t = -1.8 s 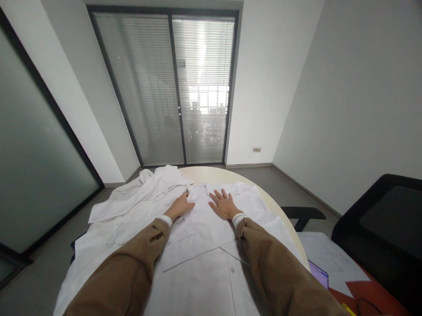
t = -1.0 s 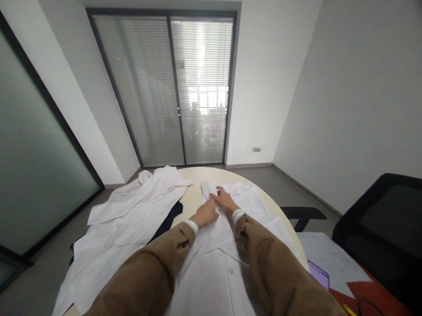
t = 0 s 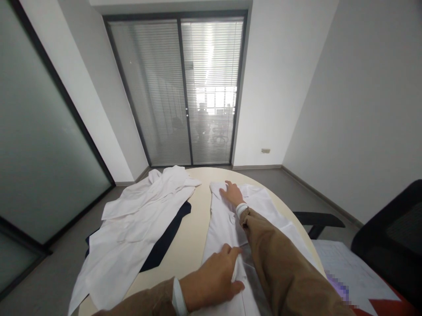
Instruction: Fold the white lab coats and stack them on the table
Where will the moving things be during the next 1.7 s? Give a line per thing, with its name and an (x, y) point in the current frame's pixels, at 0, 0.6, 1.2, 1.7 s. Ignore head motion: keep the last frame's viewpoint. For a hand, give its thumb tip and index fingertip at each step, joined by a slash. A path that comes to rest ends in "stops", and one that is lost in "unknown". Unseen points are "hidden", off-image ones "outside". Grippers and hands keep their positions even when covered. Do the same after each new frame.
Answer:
white lab coat: (231, 239) (226, 232) (236, 246) (238, 253)
left hand: (243, 289)/(243, 254) (232, 269)/(235, 257) outside/(225, 301) outside
right hand: (221, 189)/(225, 182) (220, 181)/(219, 182) (224, 194)/(230, 191) (231, 200)/(234, 192)

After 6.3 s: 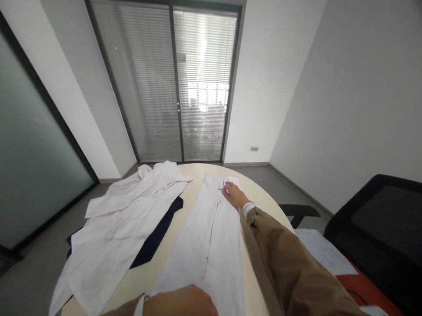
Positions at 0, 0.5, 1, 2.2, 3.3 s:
white lab coat: (210, 237) (216, 244) (222, 241) (220, 235) (226, 241)
left hand: outside (211, 245)/(208, 242) (212, 209)/(220, 205) (207, 190)/(210, 185) (227, 284)/(235, 274)
right hand: (225, 193)/(222, 192) (225, 204)/(227, 195) (224, 210)/(221, 198) (223, 209)/(218, 205) (224, 211)/(222, 200)

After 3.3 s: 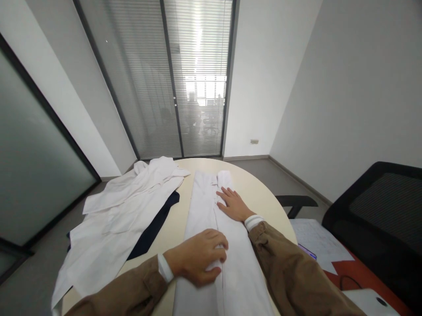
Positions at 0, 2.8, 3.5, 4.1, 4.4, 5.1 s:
white lab coat: (219, 232) (216, 226) (219, 225) (216, 216) (217, 214) (215, 227)
left hand: (218, 272)/(226, 263) outside/(255, 310) (219, 217)/(215, 201) (242, 259)/(252, 238) (240, 252)/(249, 230) unknown
right hand: (219, 204)/(217, 193) (224, 186)/(227, 175) (225, 181)/(225, 177) (225, 180)/(224, 181) (225, 180)/(223, 180) (224, 173)/(221, 169)

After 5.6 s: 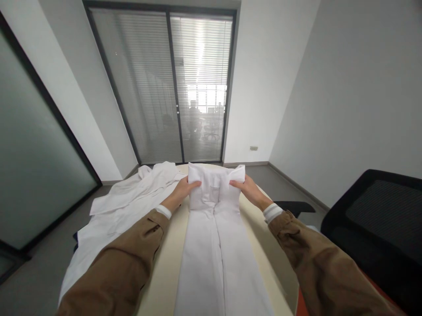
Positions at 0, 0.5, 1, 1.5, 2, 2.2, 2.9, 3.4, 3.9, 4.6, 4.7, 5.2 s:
white lab coat: (216, 235) (220, 264) (212, 227) (211, 224) (212, 226) (212, 227) (209, 209) (209, 209) (210, 214) (208, 218) stops
left hand: (203, 182)/(201, 179) (200, 253)/(206, 250) (200, 210)/(200, 206) (199, 203)/(201, 197) (193, 234)/(197, 228) (191, 251)/(199, 239) (196, 226)/(202, 217) (196, 220)/(198, 220) (196, 237)/(196, 237) (195, 252)/(188, 249) (192, 245)/(185, 247) (194, 248)/(203, 230)
right hand: (230, 183)/(230, 177) (241, 246)/(239, 242) (225, 207)/(223, 204) (225, 201)/(226, 196) (228, 235)/(230, 228) (228, 258)/(226, 244) (229, 224)/(217, 214) (226, 222)/(223, 218) (222, 240)/(222, 233) (225, 254)/(228, 248) (229, 254)/(232, 249) (227, 249)/(216, 232)

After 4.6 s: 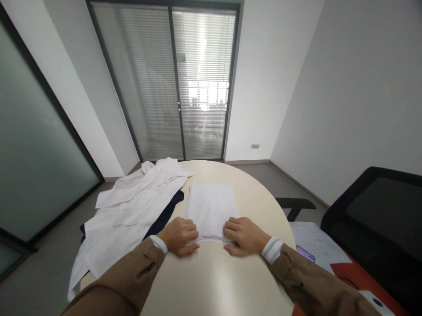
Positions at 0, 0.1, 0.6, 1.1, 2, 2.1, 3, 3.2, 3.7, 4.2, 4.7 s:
white lab coat: (211, 212) (212, 211) (213, 213) (210, 222) (212, 217) (215, 214) (217, 209) (217, 209) (218, 209) (215, 205) (214, 206)
left hand: (199, 244)/(191, 241) (195, 237)/(188, 239) (197, 240)/(206, 223) (204, 237)/(209, 216) (191, 251)/(192, 238) (191, 241)/(194, 236) (197, 228)/(200, 227) (197, 228)/(199, 230) (197, 227)/(197, 229) stops
right hand: (227, 246)/(230, 240) (231, 246)/(234, 241) (230, 241)/(219, 225) (211, 237)/(206, 212) unknown

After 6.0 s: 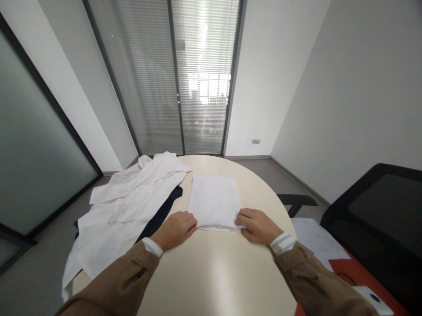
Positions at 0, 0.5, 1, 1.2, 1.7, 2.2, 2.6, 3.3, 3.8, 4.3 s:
white lab coat: (214, 203) (215, 203) (213, 204) (213, 203) (214, 205) (213, 215) (212, 220) (215, 228) (215, 228) (216, 220)
left hand: (196, 227)/(193, 229) (188, 228)/(190, 230) (182, 231)/(181, 233) (181, 230)/(182, 232) (186, 206)/(186, 210) (205, 212)/(205, 197) (205, 213)/(204, 201) (199, 199)/(196, 189) (193, 198)/(189, 187) (195, 191)/(190, 185)
right hand: (247, 228)/(238, 227) (248, 229)/(240, 226) (242, 232)/(246, 233) (230, 217)/(232, 219) (208, 234)/(199, 215) (211, 218)/(205, 212) (204, 201)/(202, 188) (222, 196)/(226, 187) (228, 190)/(232, 180) (232, 185)/(234, 176)

